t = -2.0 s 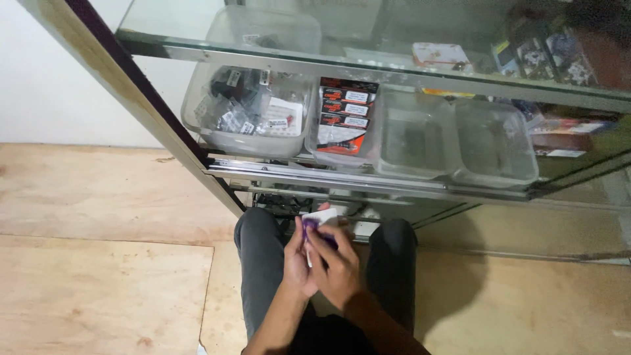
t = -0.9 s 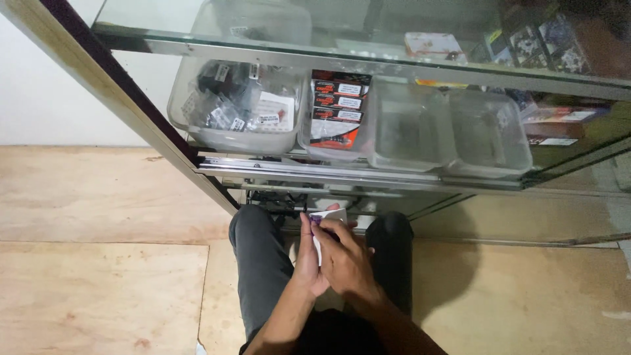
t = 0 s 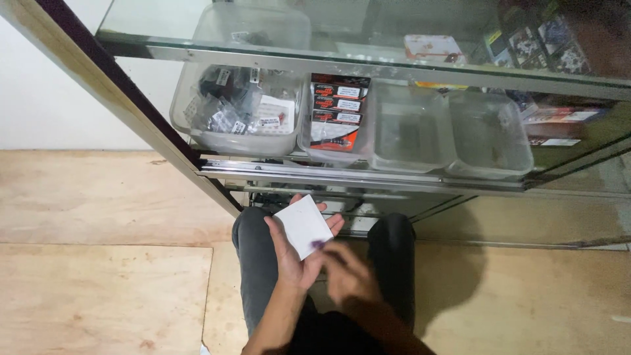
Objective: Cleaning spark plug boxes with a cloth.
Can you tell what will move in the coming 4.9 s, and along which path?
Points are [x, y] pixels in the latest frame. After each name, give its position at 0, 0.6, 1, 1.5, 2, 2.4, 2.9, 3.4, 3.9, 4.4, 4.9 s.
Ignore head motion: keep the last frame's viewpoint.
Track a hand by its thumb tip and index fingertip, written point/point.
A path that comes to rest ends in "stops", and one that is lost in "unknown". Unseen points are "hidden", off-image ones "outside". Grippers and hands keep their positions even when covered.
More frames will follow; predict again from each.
purple cloth: [318, 246] [342, 213] [339, 214] [341, 217] [330, 246] [313, 257] [331, 240] [326, 236] [306, 248] [326, 228] [322, 222]
orange and black spark plug pack with white back: [304, 227] [325, 235] [326, 238] [328, 239] [317, 234] [315, 230] [314, 236] [316, 238] [318, 233] [316, 239] [319, 239]
left hand: [265, 220]/[300, 195] [292, 219]/[327, 202] [298, 220]/[333, 206] [300, 223]/[335, 215] [283, 216]/[319, 199] [274, 226]/[310, 200] [276, 232]/[315, 205] [279, 231]/[312, 208] [278, 231]/[312, 209] [282, 231]/[314, 210] [294, 232]/[328, 216]
right hand: [319, 272]/[309, 258] [350, 228]/[348, 210] [343, 229]/[338, 212] [342, 231]/[338, 216] [327, 273]/[326, 250] [318, 284]/[313, 263] [332, 260]/[328, 242] [332, 253]/[324, 235] [312, 269]/[303, 254] [329, 245]/[323, 228] [325, 242]/[318, 224]

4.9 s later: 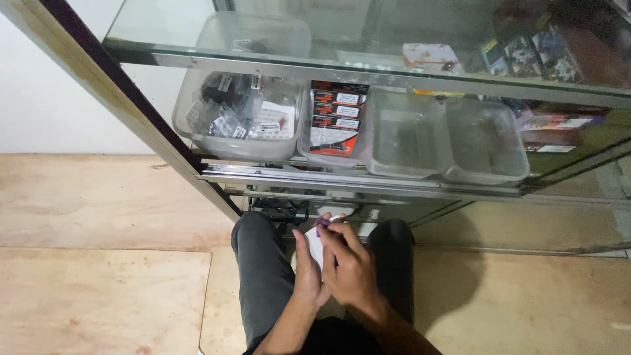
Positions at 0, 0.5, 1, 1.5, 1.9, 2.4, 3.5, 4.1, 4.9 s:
purple cloth: [323, 225] [312, 243] [337, 227] [325, 260] [328, 268] [393, 247] [391, 128] [370, 129] [381, 126]
orange and black spark plug pack with white back: [320, 242] [322, 234] [328, 247] [317, 239] [320, 247] [368, 247] [348, 122] [341, 130] [339, 128]
left hand: [296, 235]/[330, 219] [289, 229]/[326, 212] [296, 231]/[334, 216] [282, 227]/[315, 208] [313, 233]/[315, 212] [358, 259]/[357, 235] [321, 116]/[340, 112] [319, 118]/[327, 123] [308, 126]/[320, 120]
right hand: [326, 245]/[319, 227] [319, 266]/[309, 250] [341, 238]/[337, 227] [333, 276]/[322, 264] [329, 268]/[320, 256] [374, 252]/[377, 245] [370, 122]/[370, 119] [361, 137]/[359, 131] [363, 133]/[372, 116]

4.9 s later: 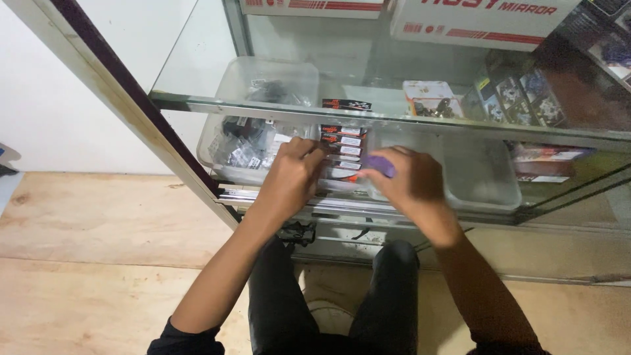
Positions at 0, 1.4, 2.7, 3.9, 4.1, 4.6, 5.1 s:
purple cloth: [380, 166] [420, 295] [380, 257] [352, 249] [363, 238] [350, 245] [345, 249]
orange and black spark plug pack with white back: [279, 145] hidden [339, 262] [339, 259] [346, 267] [334, 257] [331, 257]
left hand: [315, 166]/[326, 161] [257, 118]/[259, 121] [343, 282]/[344, 266] [346, 278]/[346, 252] [352, 287]/[353, 262] [340, 275]/[341, 249] [338, 274]/[337, 248]
right hand: [364, 172]/[372, 157] [402, 296]/[402, 291] [362, 264]/[359, 262] [364, 268]/[355, 254] [370, 257]/[362, 241] [362, 263]/[351, 249] [358, 266]/[345, 254]

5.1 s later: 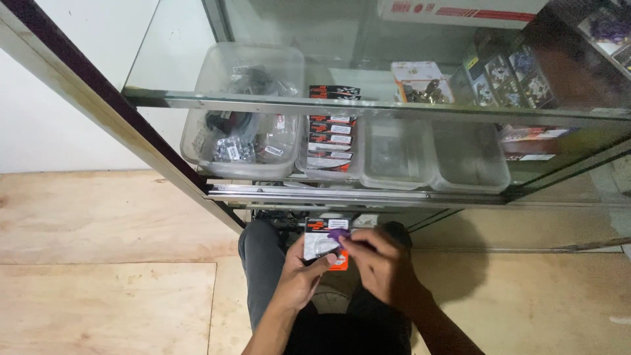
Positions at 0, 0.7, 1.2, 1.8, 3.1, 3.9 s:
purple cloth: [340, 236] [343, 235] [338, 237] [330, 258] [339, 238] [338, 219]
orange and black spark plug pack with white back: [326, 244] [333, 252] [336, 256] [339, 267] [316, 235] [326, 241]
left hand: [334, 260]/[332, 234] [338, 272]/[342, 245] [342, 277]/[347, 250] [337, 286]/[347, 267] [320, 240]/[328, 227] [330, 244]/[335, 235]
right hand: [353, 252]/[340, 241] [362, 240]/[346, 233] [356, 240]/[342, 233] [356, 256]/[337, 256] [341, 244]/[337, 237] [350, 234]/[342, 219]

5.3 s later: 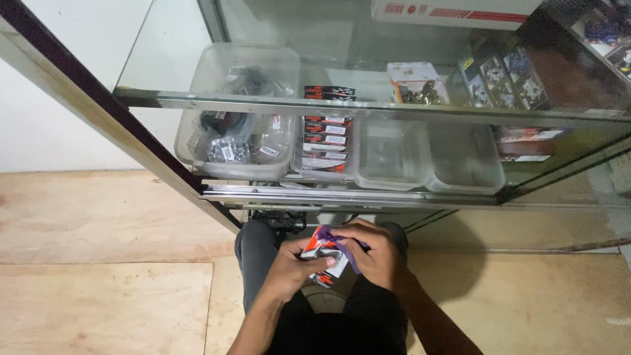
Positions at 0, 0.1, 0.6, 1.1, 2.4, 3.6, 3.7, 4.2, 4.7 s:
purple cloth: [335, 241] [340, 238] [338, 235] [342, 233] [343, 234] [345, 230] [347, 235] [342, 234] [337, 237]
orange and black spark plug pack with white back: [325, 256] [318, 247] [315, 240] [320, 240] [322, 238] [330, 247] [324, 243] [325, 248] [317, 229]
left hand: [331, 264]/[333, 248] [324, 254]/[319, 239] [320, 242]/[321, 234] [325, 244]/[324, 238] [327, 249]/[326, 234] [334, 259]/[336, 241] [326, 246]/[324, 235] [337, 253]/[335, 233] [322, 239]/[315, 222]

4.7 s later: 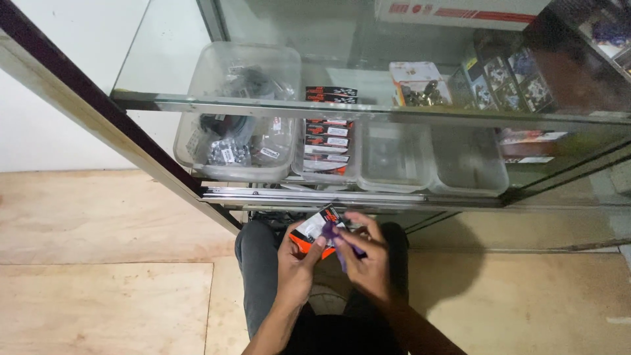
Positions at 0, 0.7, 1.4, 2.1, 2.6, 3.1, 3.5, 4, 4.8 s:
purple cloth: [337, 240] [363, 231] [358, 226] [358, 225] [345, 225] [345, 221] [345, 229] [358, 238] [361, 235]
orange and black spark plug pack with white back: [317, 232] [318, 234] [323, 244] [329, 246] [316, 232] [314, 224] [316, 223] [327, 227] [331, 236]
left hand: [323, 242]/[315, 224] [320, 243]/[314, 229] [326, 252]/[318, 243] [336, 258]/[335, 244] [327, 241]/[326, 233] [328, 235]/[325, 221] [327, 235]/[325, 223] [339, 239]/[336, 225] [345, 251]/[340, 231]
right hand: [336, 243]/[334, 231] [361, 231]/[367, 221] [358, 223]/[357, 222] [354, 228]/[359, 221] [338, 229]/[343, 221] [337, 224]/[342, 217] [339, 232]/[344, 224] [350, 239]/[358, 232] [352, 230]/[357, 225]

